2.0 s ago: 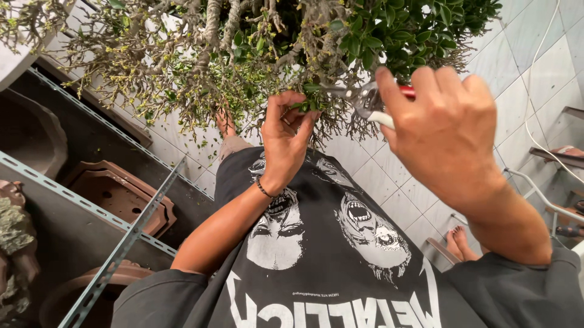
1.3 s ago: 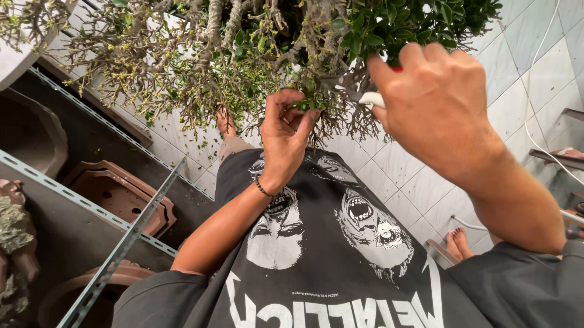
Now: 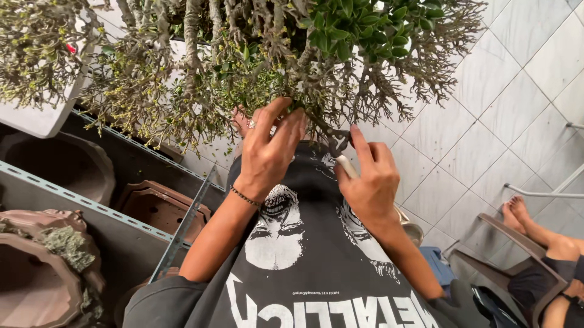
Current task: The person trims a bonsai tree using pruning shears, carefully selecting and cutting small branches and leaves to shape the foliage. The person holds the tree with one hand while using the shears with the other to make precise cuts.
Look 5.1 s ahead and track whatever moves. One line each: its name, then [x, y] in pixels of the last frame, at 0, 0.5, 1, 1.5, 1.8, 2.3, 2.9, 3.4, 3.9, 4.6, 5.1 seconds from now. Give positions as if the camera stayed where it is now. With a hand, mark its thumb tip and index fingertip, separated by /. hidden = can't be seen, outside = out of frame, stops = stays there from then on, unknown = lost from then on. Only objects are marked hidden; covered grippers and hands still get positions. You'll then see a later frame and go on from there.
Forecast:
left hand: [296, 117]/[300, 111] [291, 115]/[295, 110] [292, 115]/[297, 109] [297, 114]/[308, 101] [302, 110]/[304, 105] [300, 111]/[306, 104] [303, 109]/[308, 103] [300, 111]/[304, 101] [299, 110]/[301, 98] [296, 109]/[299, 99] [296, 114]/[293, 111]
right hand: [344, 157]/[355, 129] [344, 151]/[353, 125] [344, 154]/[353, 128] [344, 152]/[349, 133] [340, 164]/[332, 161] [339, 153]/[340, 160] [333, 160]/[327, 161] [332, 164]/[328, 157] [334, 160]/[329, 150] [325, 154]/[321, 149] [350, 151]/[344, 151]

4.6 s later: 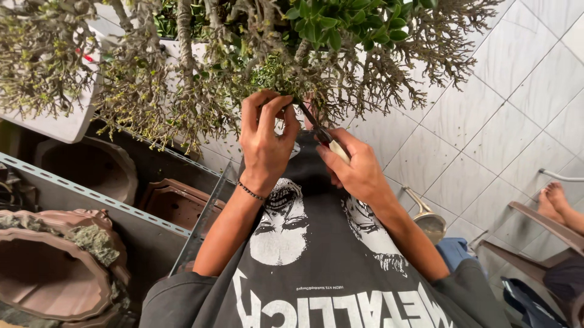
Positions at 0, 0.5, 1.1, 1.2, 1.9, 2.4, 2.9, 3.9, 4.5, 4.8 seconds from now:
pruning shears with red and white handles: [324, 138] [344, 130] [343, 123] [339, 127] [359, 145] [338, 118] [339, 112] [321, 135] [328, 144] [314, 147]
left hand: [287, 105]/[288, 95] [287, 110]/[283, 108] [282, 114]/[279, 112] [283, 115]/[280, 113] [273, 125]/[280, 117] [282, 112]/[279, 98] [286, 110]/[281, 103] [282, 108]/[282, 98] [288, 108]/[286, 97] [289, 111]/[289, 99]
right hand: [321, 149]/[319, 145] [347, 145]/[343, 145] [343, 132]/[340, 116] [339, 139]/[337, 117] [352, 160]/[357, 132] [349, 142]/[346, 93] [344, 131]/[355, 99] [321, 143]/[323, 161] [324, 157]/[325, 147] [308, 158]/[305, 160]

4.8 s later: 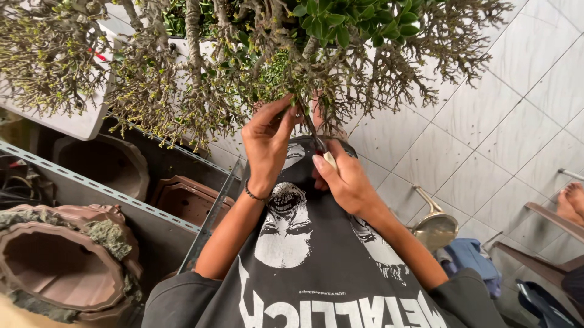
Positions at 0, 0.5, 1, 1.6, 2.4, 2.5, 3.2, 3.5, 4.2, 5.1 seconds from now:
pruning shears with red and white handles: [320, 146] [307, 142] [311, 144] [319, 140] [322, 147] [321, 144] [315, 151] [311, 152] [311, 157] [299, 141]
left hand: [295, 110]/[295, 98] [292, 111]/[293, 101] [295, 109]/[295, 97] [292, 108]/[292, 97] [290, 106]/[288, 95] [290, 106]/[288, 95] [281, 92]/[281, 79] [277, 91]/[279, 87] [283, 91]/[280, 92] [282, 93]/[280, 90]
right hand: [314, 157]/[311, 159] [301, 154]/[295, 156] [302, 146]/[308, 136] [315, 152]/[331, 131] [314, 153]/[319, 139] [311, 149]/[317, 135] [307, 158]/[314, 145] [305, 162]/[311, 150] [304, 169]/[311, 159] [293, 150]/[293, 151]

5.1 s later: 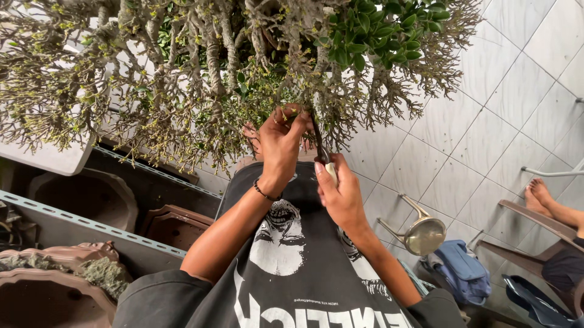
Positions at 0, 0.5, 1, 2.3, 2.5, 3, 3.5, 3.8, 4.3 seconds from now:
pruning shears with red and white handles: [323, 157] [338, 167] [335, 158] [344, 157] [348, 164] [378, 161] [366, 161] [362, 153] [364, 147]
left hand: [305, 114]/[303, 112] [296, 124]/[300, 119] [305, 117]/[306, 113] [311, 123]/[316, 120] [312, 123]/[318, 118] [330, 121]/[328, 118] [323, 135]/[325, 132] [322, 130]/[319, 125] [318, 130]/[319, 127]
right hand: [320, 166]/[316, 167] [338, 177]/[329, 176] [341, 164]/[330, 176] [356, 163]/[330, 171] [355, 172]/[335, 173] [383, 172]/[369, 169] [370, 173]/[365, 178] [365, 167]/[360, 167] [366, 156]/[360, 148]

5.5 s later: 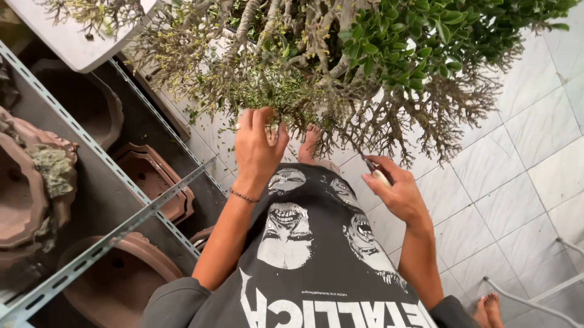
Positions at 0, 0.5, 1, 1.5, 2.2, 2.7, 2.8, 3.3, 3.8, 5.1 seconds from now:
pruning shears with red and white handles: [372, 167] [341, 178] [318, 166] [312, 171] [408, 141] [428, 124] [426, 121] [392, 104] [403, 94] [389, 97]
left hand: [283, 124]/[279, 113] [283, 134]/[282, 124] [243, 150]/[258, 152] [232, 147]/[237, 131] [340, 111]/[345, 91] [362, 79]/[380, 57] [359, 79]/[373, 58] [348, 77]/[369, 49] [340, 80]/[356, 52] [339, 75]/[368, 46]
right hand: [363, 177]/[364, 161] [326, 184]/[341, 170] [308, 176]/[329, 161] [303, 181]/[325, 169] [394, 146]/[411, 133] [417, 136]/[432, 115] [416, 132]/[430, 112] [380, 114]/[409, 94] [406, 116]/[435, 79] [379, 109]/[403, 92]

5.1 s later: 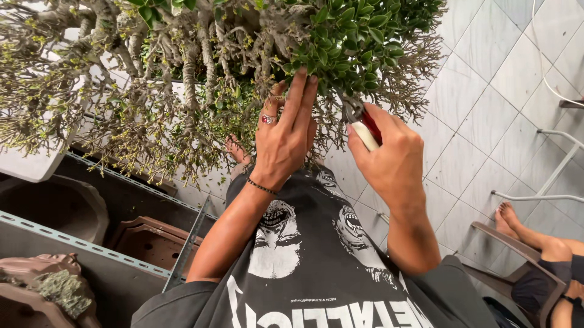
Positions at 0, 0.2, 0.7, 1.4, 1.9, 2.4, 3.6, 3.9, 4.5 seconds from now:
right hand: [351, 127]/[366, 104] [346, 125]/[362, 104] [357, 125]/[369, 98] [346, 131]/[365, 106] [344, 130]/[362, 105] [354, 132]/[372, 102] [358, 122]/[357, 104] [357, 128]/[355, 109] [357, 131]/[361, 111]

